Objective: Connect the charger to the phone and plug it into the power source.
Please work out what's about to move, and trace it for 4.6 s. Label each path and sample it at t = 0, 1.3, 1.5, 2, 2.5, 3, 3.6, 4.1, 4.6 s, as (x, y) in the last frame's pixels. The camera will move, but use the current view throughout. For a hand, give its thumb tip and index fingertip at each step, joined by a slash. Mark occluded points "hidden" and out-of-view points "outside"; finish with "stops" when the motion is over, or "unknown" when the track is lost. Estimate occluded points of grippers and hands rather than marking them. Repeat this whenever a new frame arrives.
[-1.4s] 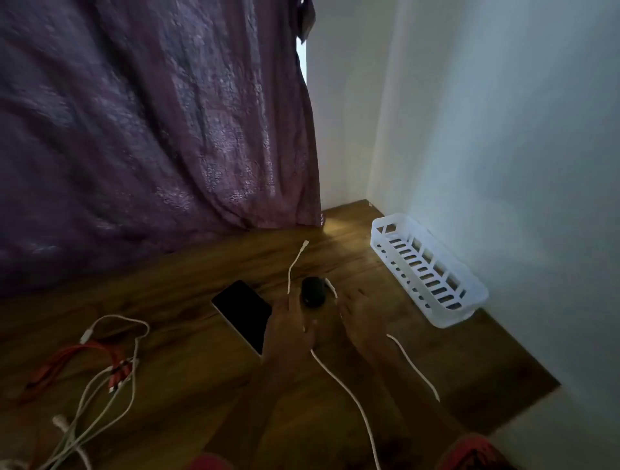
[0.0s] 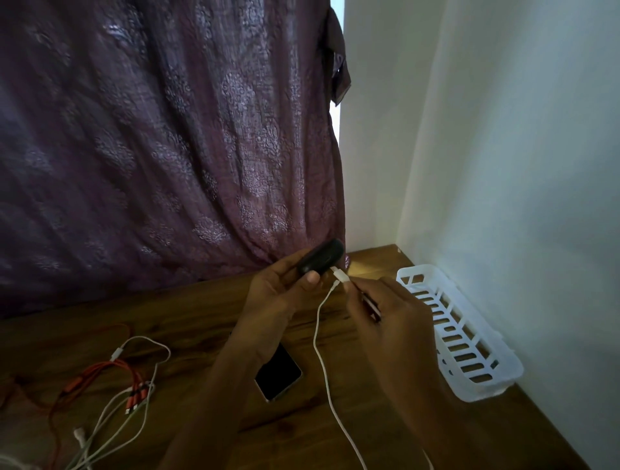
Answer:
black earbud case: (322, 257) (329, 267) (335, 298) (346, 332) (345, 331) stops
black smartphone: (277, 374) (277, 374) (277, 374) (277, 374) (277, 374) (277, 374) (247, 299) (231, 348) (166, 387)
white charging cable: (345, 281) (367, 312) (352, 318) (356, 350) (355, 350) (377, 405) stops
white phone charging cable: (327, 388) (327, 388) (327, 388) (327, 388) (327, 388) (327, 388) (323, 365) (317, 408) (319, 418)
left hand: (319, 283)/(320, 255) (331, 296)/(325, 252) (339, 324)/(334, 284) (341, 344)/(341, 312) (334, 339)/(329, 307) (286, 335)/(279, 316) (262, 350)/(241, 337) (247, 354)/(246, 358) (219, 314)/(262, 301)
right hand: (346, 294)/(348, 285) (346, 300)/(349, 305) (347, 319)/(351, 332) (357, 347)/(365, 368) (352, 337)/(356, 342) (319, 289)/(332, 294) (304, 306)/(305, 304) (289, 342)/(285, 339) (297, 310)/(286, 296)

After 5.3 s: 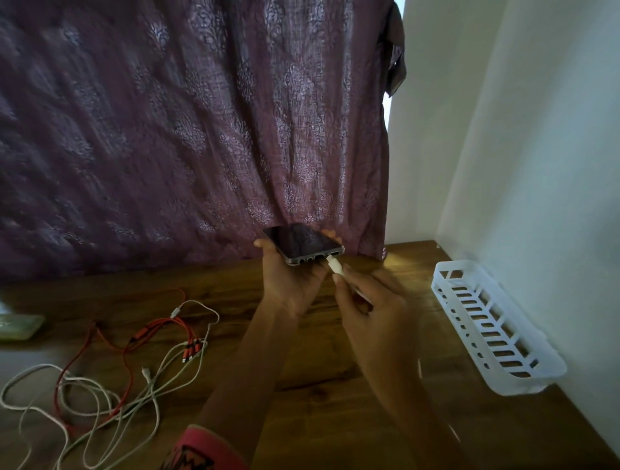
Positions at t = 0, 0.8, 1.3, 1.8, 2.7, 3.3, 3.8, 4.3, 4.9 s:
black smartphone: (303, 242) (300, 238) (303, 232) (313, 280) (330, 333) (329, 331) (332, 325) stops
white phone charging cable: (355, 289) (344, 292) (343, 303) (355, 403) outside stops
left hand: (262, 232)/(317, 225) (261, 227)/(318, 225) (272, 217)/(317, 220) (293, 270)/(310, 272) (328, 333)/(305, 320) (329, 341)/(303, 321) (410, 453)/(404, 422) outside outside
right hand: (336, 279)/(341, 265) (321, 277)/(322, 297) (315, 278)/(318, 294) (345, 311)/(347, 304) (350, 354)/(352, 346) (350, 352)/(354, 348) outside/(433, 455) outside outside

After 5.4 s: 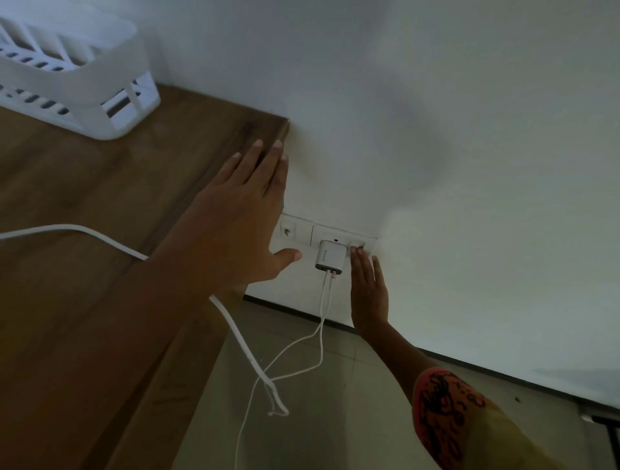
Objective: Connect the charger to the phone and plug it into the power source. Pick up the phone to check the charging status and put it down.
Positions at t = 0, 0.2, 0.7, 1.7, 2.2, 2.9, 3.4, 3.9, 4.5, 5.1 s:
white phone charging cable: (188, 374) (188, 374) (188, 374) (188, 374) (188, 374) (188, 374) (111, 370) outside outside outside
right hand: (366, 287)/(356, 252) (368, 293)/(356, 251) (361, 295)/(356, 255) outside/(83, 261) outside outside outside unknown

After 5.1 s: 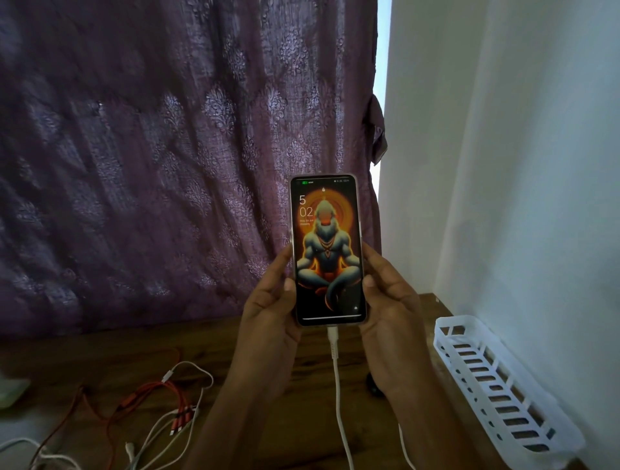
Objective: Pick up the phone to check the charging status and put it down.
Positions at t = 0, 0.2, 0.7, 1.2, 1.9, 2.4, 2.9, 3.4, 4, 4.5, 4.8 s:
black smartphone: (327, 249) (328, 250) (327, 250) (324, 251) (320, 253) (317, 256) (316, 262) (315, 308) (324, 395) (324, 411) (323, 414)
white phone charging cable: hidden hidden hidden hidden hidden (298, 371) (295, 389) (302, 402) outside outside outside
left hand: (292, 278)/(298, 243) (293, 279)/(298, 243) (292, 278)/(297, 244) (291, 279)/(295, 245) (288, 281)/(294, 248) (287, 283)/(292, 250) (286, 290)/(291, 258) (290, 328)/(297, 301) (300, 414)/(307, 391) (299, 430)/(297, 406) (299, 435)/(298, 409)
right hand: (361, 275)/(354, 246) (360, 275)/(354, 245) (359, 274)/(352, 245) (355, 275)/(349, 245) (352, 277)/(345, 247) (349, 279)/(342, 251) (347, 286)/(341, 256) (343, 326)/(335, 304) (348, 408)/(343, 386) (349, 420)/(341, 402) (347, 422)/(338, 409)

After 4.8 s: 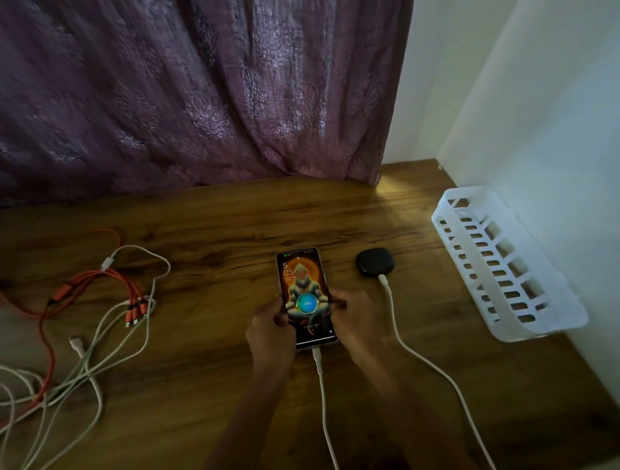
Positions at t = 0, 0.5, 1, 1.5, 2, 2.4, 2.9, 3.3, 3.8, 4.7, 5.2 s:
black earbud case: (375, 262) (375, 262) (381, 258) (442, 182) (609, 134) (608, 143) (589, 142) (574, 145) (547, 157) (392, 230) (362, 270)
white charging cable: (424, 360) (424, 360) (424, 360) (406, 352) (478, 440) (493, 469) outside outside outside (399, 364) (397, 369)
left hand: (280, 317)/(277, 292) (343, 276)/(330, 245) (366, 268)/(365, 244) (405, 228)/(403, 145) (458, 228)/(472, 76) (434, 226)/(471, 80) (436, 218)/(480, 73) (437, 219)/(475, 73) (433, 230)/(462, 86) (374, 254)/(371, 201) (350, 284)/(345, 253)
right hand: (333, 304)/(323, 290) (394, 271)/(382, 243) (386, 275)/(377, 244) (423, 221)/(438, 164) (503, 226)/(541, 103) (524, 227)/(560, 99) (520, 224)/(556, 90) (517, 221)/(552, 89) (505, 230)/(540, 97) (398, 256)/(397, 206) (371, 279)/(371, 247)

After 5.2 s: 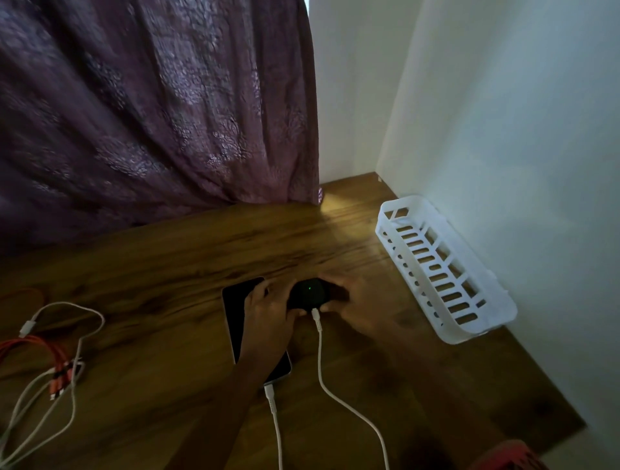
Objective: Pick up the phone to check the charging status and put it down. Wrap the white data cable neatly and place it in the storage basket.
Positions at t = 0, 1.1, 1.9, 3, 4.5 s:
white plastic storage basket: (444, 268) (439, 268) (368, 272) outside outside
long white data cable: (24, 412) (24, 412) (24, 412) (24, 412) (58, 406)
left hand: (300, 310)/(292, 279) (449, 284)/(424, 265) (344, 299)/(348, 273) outside outside
right hand: (319, 302)/(317, 269) (485, 287)/(497, 278) (413, 308)/(412, 290) outside outside

